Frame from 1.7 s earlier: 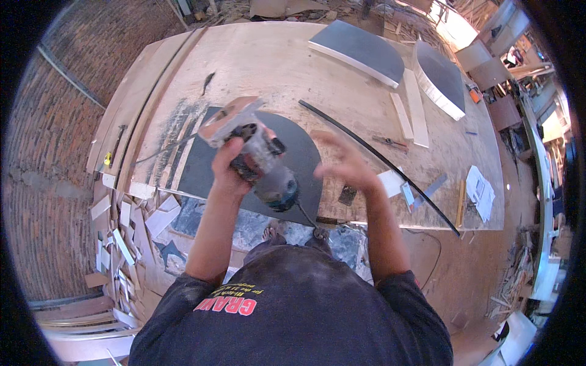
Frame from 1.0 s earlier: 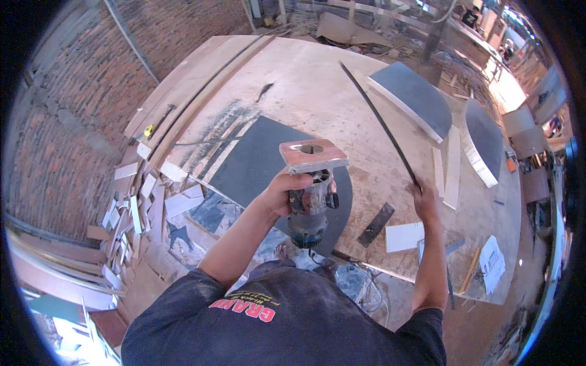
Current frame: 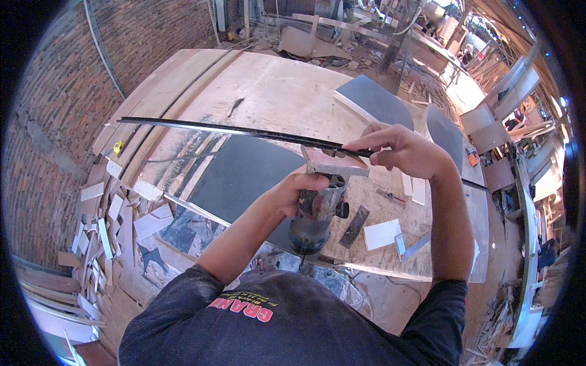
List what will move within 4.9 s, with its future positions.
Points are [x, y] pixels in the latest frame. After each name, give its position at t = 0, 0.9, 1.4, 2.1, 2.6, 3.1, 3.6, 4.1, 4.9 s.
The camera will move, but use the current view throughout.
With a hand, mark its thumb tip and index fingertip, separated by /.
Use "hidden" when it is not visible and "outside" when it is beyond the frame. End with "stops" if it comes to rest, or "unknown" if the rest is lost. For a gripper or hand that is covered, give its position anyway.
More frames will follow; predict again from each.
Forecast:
handheld trim router: [320, 199] [323, 193] [312, 197] [320, 196] [321, 197] [323, 203] [320, 189] [347, 182] [362, 180]
long thin black strip: [330, 145] [354, 136] [368, 148] [329, 135] [324, 136] [340, 145] [378, 209] [384, 220] [384, 220]
left hand: [322, 180]/[348, 174] [311, 163]/[351, 156] [286, 185]/[341, 174] [319, 172]/[346, 166] [319, 174]/[349, 165] [324, 176]/[348, 170] [309, 157]/[331, 163] [338, 148]/[354, 153] [370, 164]/[375, 161]
right hand: [372, 162]/[354, 150] [374, 143]/[361, 135] [369, 152]/[354, 140] [374, 149]/[342, 130] [376, 149]/[347, 130] [376, 154]/[355, 140] [367, 208]/[369, 199] [336, 229]/[362, 196] [347, 217]/[378, 192]

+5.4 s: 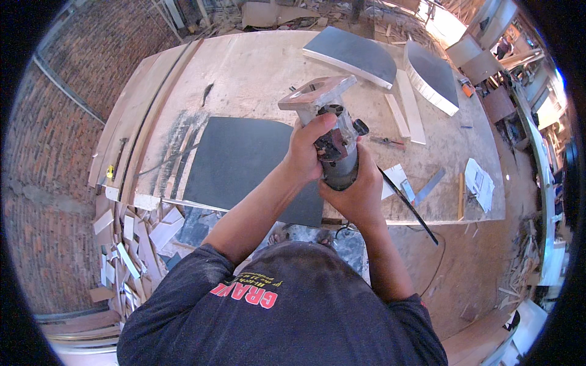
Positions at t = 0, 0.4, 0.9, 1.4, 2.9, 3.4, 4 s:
handheld trim router: [331, 134] [333, 137] [296, 152] [290, 170] [309, 161] stops
long thin black strip: [379, 169] [379, 169] [373, 161] [376, 153] [313, 95] [298, 95] [278, 92]
left hand: [330, 116]/[341, 111] [324, 118]/[346, 117] [279, 121]/[299, 120] [276, 149]/[302, 140] [296, 126]/[333, 120] [301, 131]/[337, 124] [304, 133]/[338, 126]
right hand: [327, 180]/[356, 139] [328, 184]/[357, 142] [372, 161]/[379, 148] [383, 158]/[384, 154] [355, 97]/[327, 90] [359, 100]/[329, 92] [357, 103]/[320, 88]

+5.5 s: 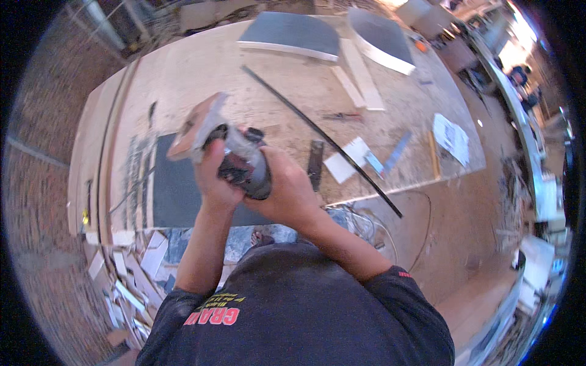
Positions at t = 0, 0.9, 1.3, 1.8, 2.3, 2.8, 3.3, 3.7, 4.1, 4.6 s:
handheld trim router: [229, 154] [239, 154] [226, 174] [236, 185] [237, 181] [228, 182] [231, 180] [232, 180] [235, 183] [240, 181]
long thin black strip: [328, 138] [328, 138] [334, 145] [330, 123] [213, 122] [196, 120] [198, 117] [203, 115] [209, 114] [219, 112]
left hand: [208, 142]/[230, 125] [213, 147]/[241, 121] [199, 152]/[221, 139] [223, 171]/[244, 143] [222, 169]/[258, 136] [205, 165]/[247, 124] [212, 159]/[249, 129] [217, 158]/[251, 132] [219, 159]/[255, 132] [220, 158]/[263, 136]
right hand: [249, 195]/[264, 145] [255, 199]/[269, 146] [338, 150]/[345, 143] [342, 132]/[339, 126] [262, 107]/[247, 103] [250, 102]/[224, 103] [250, 99]/[224, 104] [241, 102]/[228, 105] [245, 104]/[224, 105] [250, 106]/[224, 106]

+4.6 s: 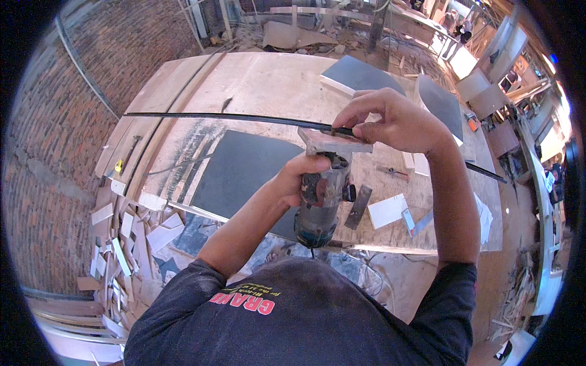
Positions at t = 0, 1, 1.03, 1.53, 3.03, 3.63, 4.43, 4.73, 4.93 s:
handheld trim router: [323, 186] [301, 187] [301, 187] [289, 181] [302, 195] [415, 228] [435, 233] [431, 228] [434, 227]
long thin black strip: [328, 127] [364, 177] stops
left hand: [320, 160]/[348, 158] [287, 152]/[309, 163] [287, 152]/[308, 162] [277, 140]/[301, 150] [311, 172]/[322, 183] [421, 203]/[426, 218] [442, 217]/[440, 228] [440, 214]/[436, 220] [445, 217]/[439, 221]
right hand: [357, 132]/[339, 124] [340, 181]/[341, 165] [330, 183]/[330, 167] [301, 182]/[316, 180] [314, 194]/[326, 202] [435, 211]/[428, 229] [445, 241]/[457, 241] stops

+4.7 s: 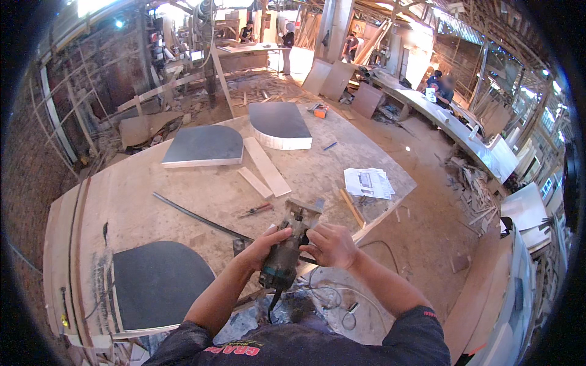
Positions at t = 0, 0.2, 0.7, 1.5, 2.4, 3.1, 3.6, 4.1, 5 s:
handheld trim router: [288, 245] [290, 243] [318, 229] [315, 235] [293, 233] [284, 235] [278, 236] [274, 236] [320, 197]
left hand: [288, 228]/[296, 232] [294, 228]/[299, 231] [319, 215]/[323, 218] [317, 222]/[319, 222] [289, 213]/[301, 225] [276, 214]/[292, 226] [273, 215]/[290, 229] [268, 216]/[286, 228] [333, 208]/[317, 192]
right hand: [303, 250]/[314, 239] [305, 249]/[316, 239] [336, 220]/[337, 235] [331, 228]/[339, 237] [302, 228]/[315, 228] [290, 227]/[304, 229] [285, 230]/[301, 232] [281, 226]/[293, 228] [318, 234]/[323, 213]

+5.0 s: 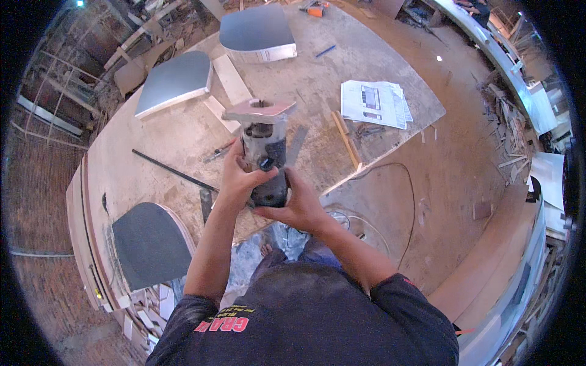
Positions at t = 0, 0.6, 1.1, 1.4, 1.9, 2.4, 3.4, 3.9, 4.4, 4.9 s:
handheld trim router: [264, 153] [234, 184] [227, 194] [218, 226] [213, 231] [242, 211] [285, 197] [292, 199] [295, 196] [277, 197]
small metal wrench: [368, 131] [367, 130] [230, 170] [223, 227] [207, 241] [278, 195] [352, 161] [350, 146] [349, 136] [347, 129]
left hand: [278, 173]/[262, 143] [250, 193]/[248, 177] [246, 223]/[239, 202] [233, 252]/[227, 229] [226, 257]/[221, 237] [255, 240]/[244, 215] [296, 226]/[288, 196] [297, 232]/[278, 196] [305, 222]/[287, 188] [291, 222]/[273, 196]
right hand: [258, 212]/[275, 172] [373, 134]/[370, 125] [253, 179]/[253, 177] [247, 218]/[248, 211] [237, 231]/[242, 220] [281, 208]/[276, 200] [323, 185]/[316, 185] [323, 183]/[311, 180] [334, 170]/[325, 173] [353, 138]/[349, 121]

